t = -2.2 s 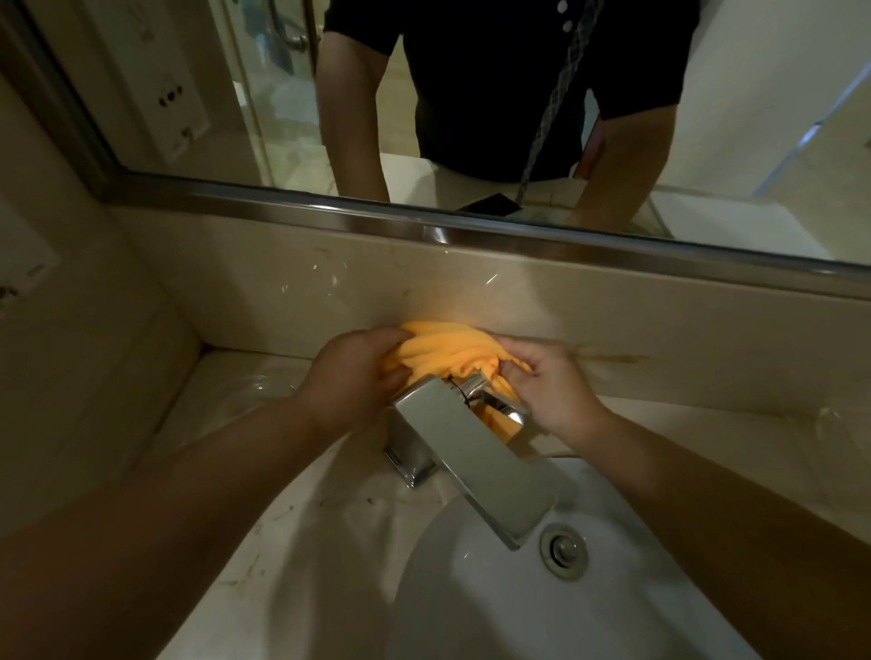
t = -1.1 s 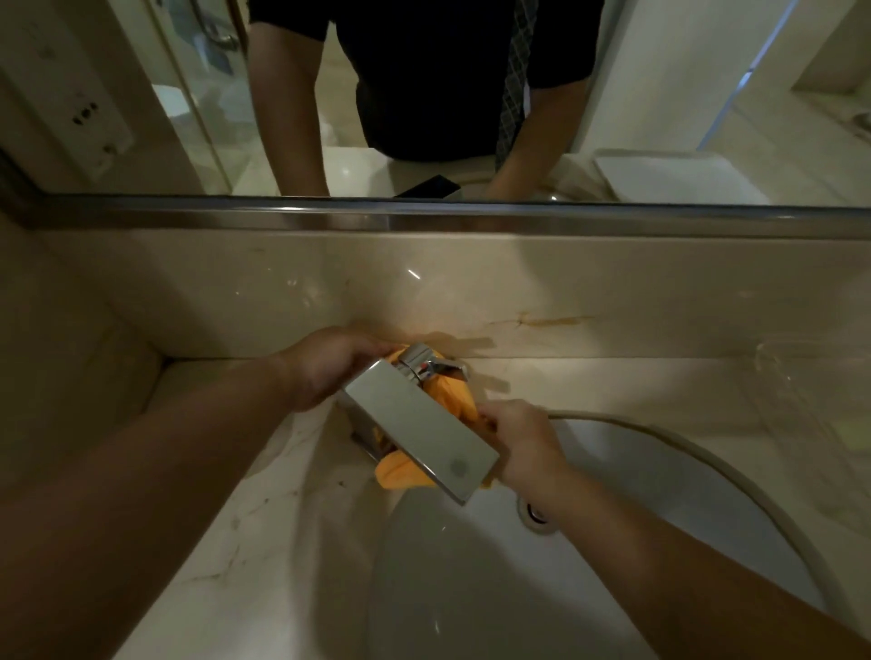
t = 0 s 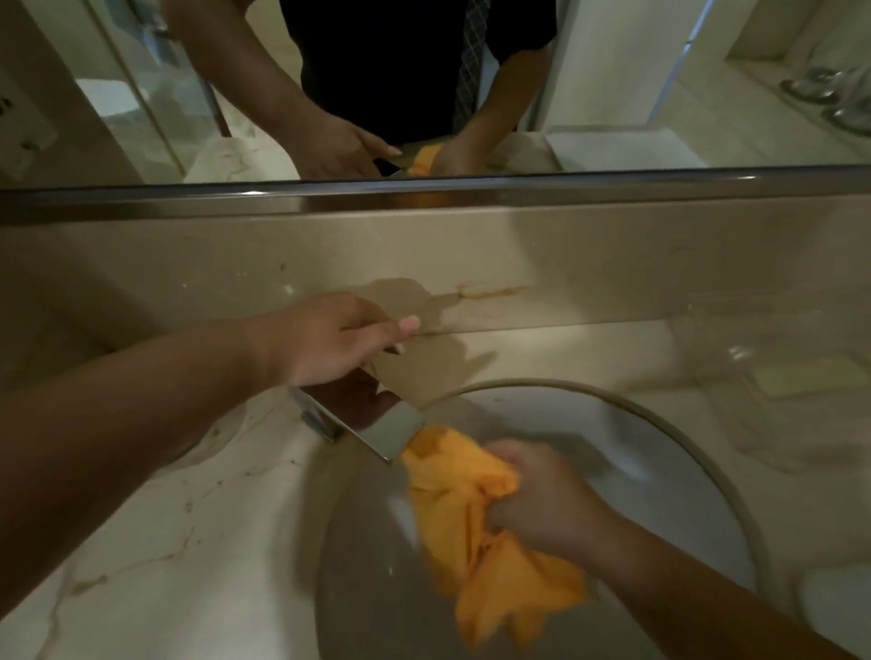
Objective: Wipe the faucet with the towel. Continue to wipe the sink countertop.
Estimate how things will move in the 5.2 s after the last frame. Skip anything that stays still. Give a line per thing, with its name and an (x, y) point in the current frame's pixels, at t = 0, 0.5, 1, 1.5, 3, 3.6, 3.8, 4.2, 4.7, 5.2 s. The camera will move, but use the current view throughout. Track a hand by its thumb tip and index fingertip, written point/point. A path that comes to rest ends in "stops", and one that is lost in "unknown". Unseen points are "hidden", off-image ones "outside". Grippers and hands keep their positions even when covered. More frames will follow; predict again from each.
orange towel: (476, 531) (466, 341) (571, 344) (665, 428) outside outside outside outside outside outside
left hand: (425, 314)/(412, 347) (466, 333)/(453, 305) (572, 419)/(543, 378) (525, 509)/(503, 474) outside outside outside outside unknown
right hand: (480, 516)/(465, 485) (421, 394)/(419, 335) (568, 373)/(562, 330) (683, 423)/(681, 405) outside outside outside outside outside outside

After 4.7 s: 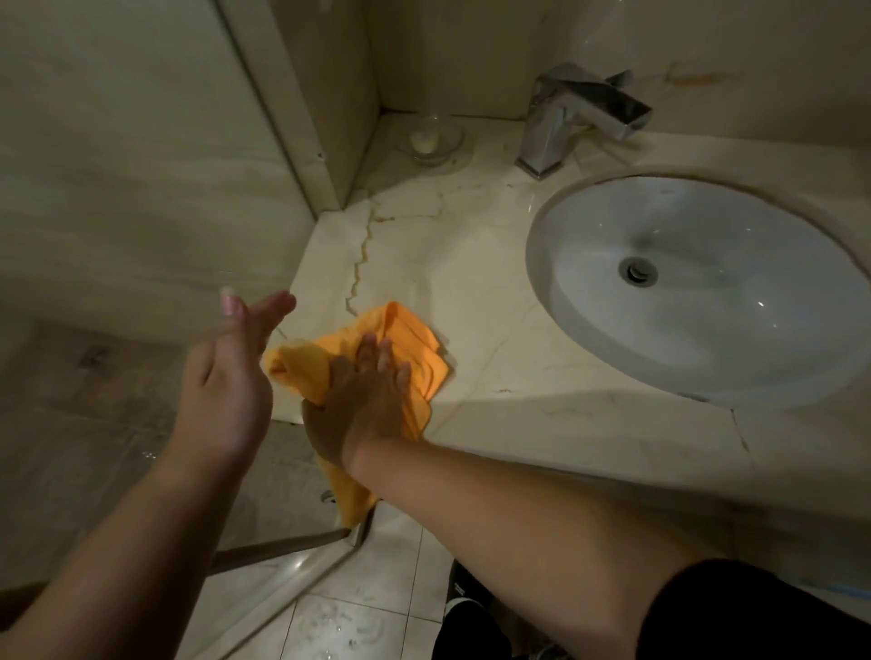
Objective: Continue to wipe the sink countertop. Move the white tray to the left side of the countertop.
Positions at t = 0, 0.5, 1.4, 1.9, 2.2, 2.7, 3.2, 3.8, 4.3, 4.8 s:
orange towel: (365, 384) (366, 452) (806, 392) (724, 465) (716, 452) stops
white rectangular tray: outside outside outside outside outside outside outside (439, 335) (403, 321) (402, 324)
left hand: (221, 297)/(288, 282) (216, 142)/(324, 182) (830, 421)/(854, 403) outside outside outside outside (378, 443)/(398, 471) (404, 409)/(421, 434) (393, 415)/(409, 441)
right hand: (308, 393)/(337, 353) (326, 444)/(322, 423) (858, 465)/(849, 419) outside outside outside outside (557, 301)/(570, 311) (495, 257)/(500, 269) (491, 266)/(500, 275)

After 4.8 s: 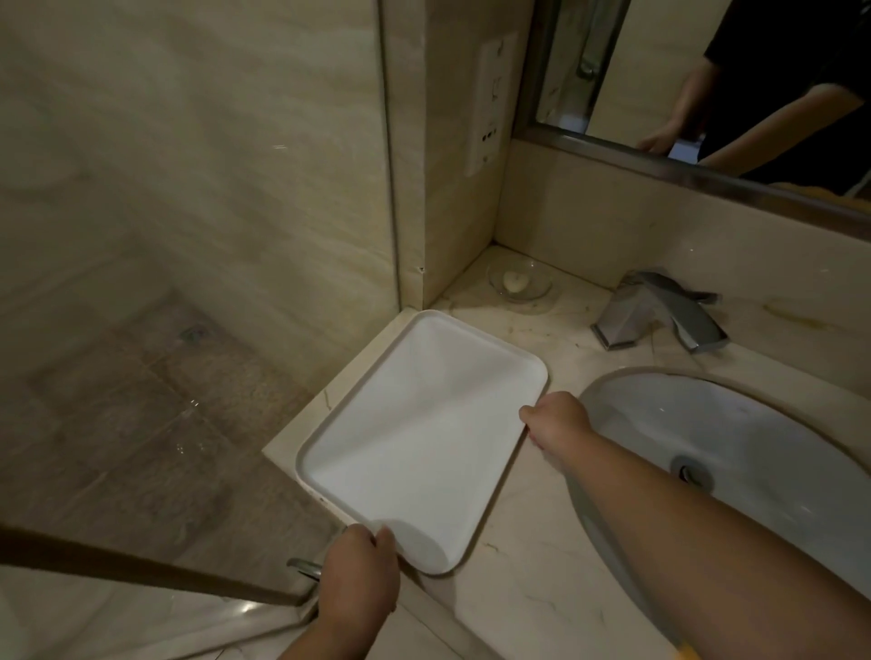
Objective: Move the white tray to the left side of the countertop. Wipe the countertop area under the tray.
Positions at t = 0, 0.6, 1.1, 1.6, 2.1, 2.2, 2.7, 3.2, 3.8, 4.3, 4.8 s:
orange towel: (687, 653) outside outside outside outside outside outside outside outside outside outside
left hand: (379, 520)/(383, 553) outside outside outside outside outside outside outside outside outside outside
right hand: (528, 414)/(532, 427) outside outside outside outside outside outside outside outside outside outside

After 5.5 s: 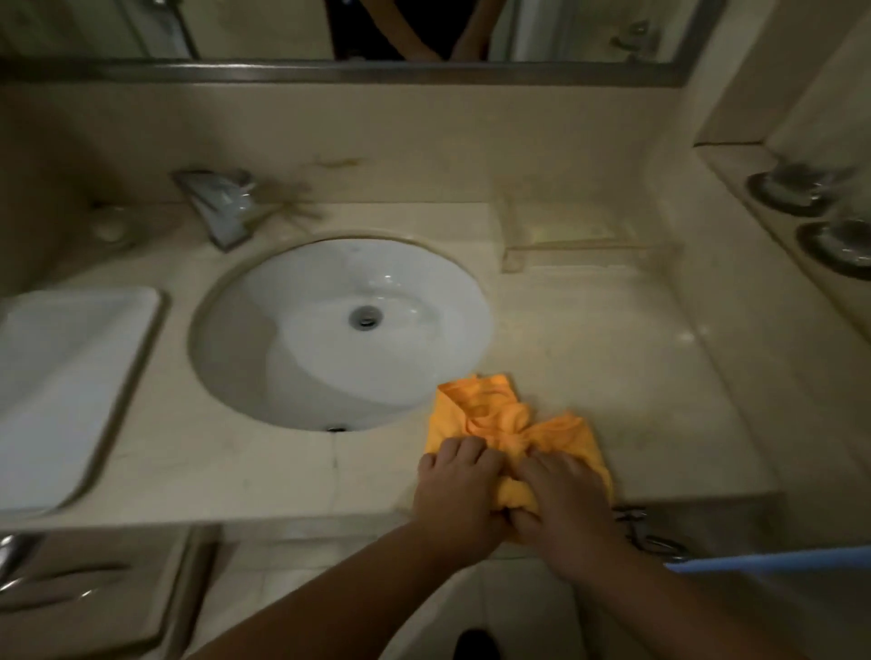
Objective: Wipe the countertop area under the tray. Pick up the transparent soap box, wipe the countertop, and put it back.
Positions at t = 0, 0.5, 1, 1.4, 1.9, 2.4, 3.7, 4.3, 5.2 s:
orange towel: (510, 442) (234, 447) (134, 528) (327, 373) (583, 369) (586, 382) (491, 286) (534, 311) (586, 299)
transparent soap box: (578, 229) (578, 229) (578, 229) (578, 229) (578, 229) (578, 229) (578, 229) (579, 230) (561, 225)
left hand: (509, 525)/(497, 486) (214, 512)/(228, 469) (114, 594)/(173, 519) (315, 437)/(338, 376) (473, 291)/(475, 294) (508, 253)/(516, 252) (491, 278)/(486, 288) (533, 255)/(513, 203) (487, 235)/(488, 190)
right hand: (510, 516)/(512, 483) (222, 507)/(247, 477) (124, 579)/(157, 540) (344, 406)/(362, 373) (599, 390)/(600, 356) (539, 448)/(553, 391) (486, 303)/(490, 273) (545, 334)/(546, 302) (587, 341)/(607, 274)

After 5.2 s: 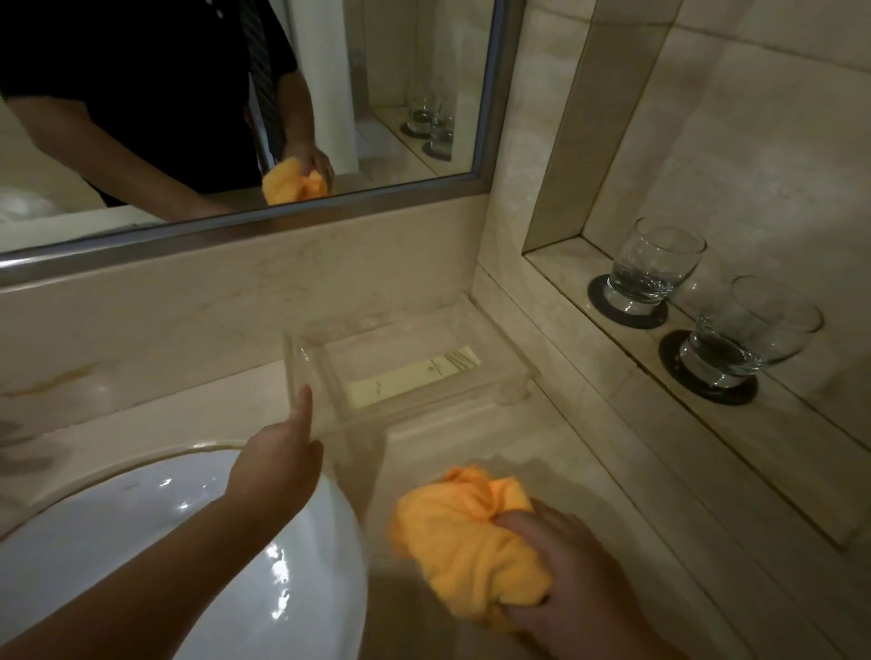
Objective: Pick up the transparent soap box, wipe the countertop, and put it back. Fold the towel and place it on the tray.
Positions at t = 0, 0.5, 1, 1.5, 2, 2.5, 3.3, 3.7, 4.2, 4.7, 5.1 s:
orange towel: (470, 544) (534, 396) hidden hidden hidden (518, 408) (626, 538) (627, 547) (471, 480) outside (611, 522)
transparent soap box: (406, 370) (311, 430) hidden hidden hidden (281, 443) (413, 365) (425, 361) stops
left hand: (313, 433)/(296, 369) (188, 547)/(183, 467) unknown
right hand: (493, 622)/(484, 496) (519, 380)/(556, 346) unknown

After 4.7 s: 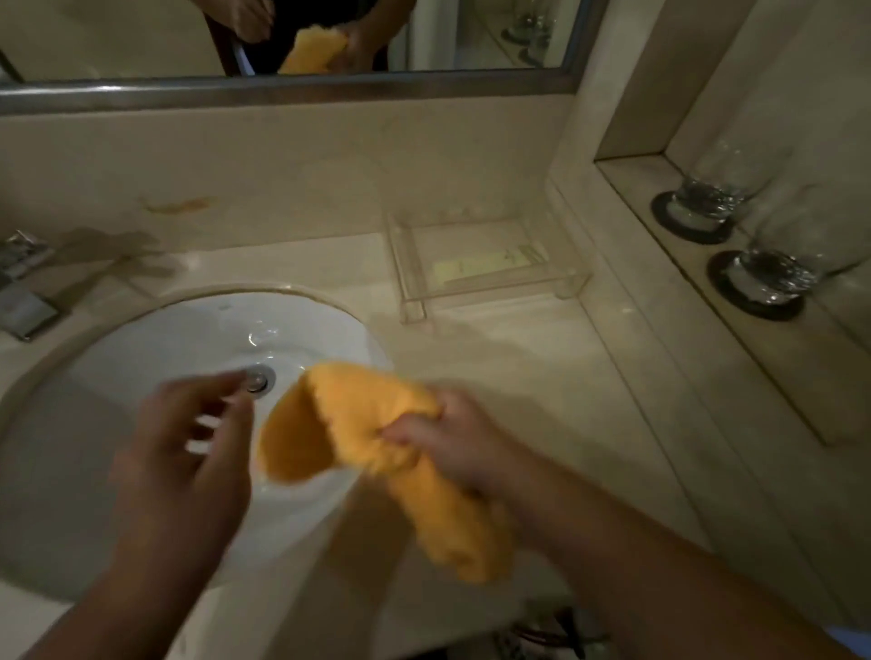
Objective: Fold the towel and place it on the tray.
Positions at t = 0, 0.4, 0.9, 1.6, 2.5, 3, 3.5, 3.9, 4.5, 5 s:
orange towel: (388, 449) (613, 412) (542, 485) outside outside outside (202, 650) outside outside outside
left hand: (251, 390)/(265, 378) (328, 393)/(324, 373) (209, 480)/(218, 458) outside outside outside outside outside/(11, 631) outside outside
right hand: (375, 438)/(388, 438) (599, 433)/(621, 396) (508, 546)/(545, 491) outside outside (260, 647)/(158, 638) outside (214, 622)/(232, 656) (111, 589)/(110, 616) (38, 345)/(50, 368)

